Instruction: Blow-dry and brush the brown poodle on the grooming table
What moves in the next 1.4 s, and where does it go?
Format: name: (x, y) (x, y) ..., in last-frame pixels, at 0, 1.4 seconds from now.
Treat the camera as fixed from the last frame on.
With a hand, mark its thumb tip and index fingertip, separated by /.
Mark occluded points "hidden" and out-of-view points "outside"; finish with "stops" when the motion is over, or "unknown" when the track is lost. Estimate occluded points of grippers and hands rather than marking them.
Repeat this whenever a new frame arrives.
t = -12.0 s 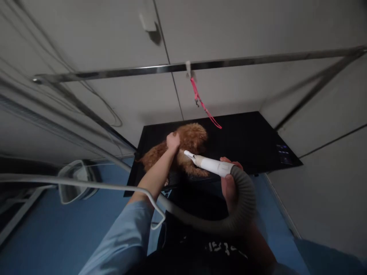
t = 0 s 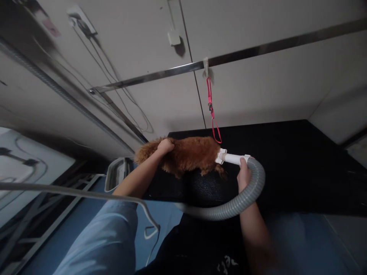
white dryer nozzle with gray hose: (238, 160) (194, 141)
brown poodle: (185, 155) (169, 158)
left hand: (172, 147)/(171, 147) (162, 150)/(162, 150)
right hand: (243, 159)/(244, 156) (199, 130)/(201, 130)

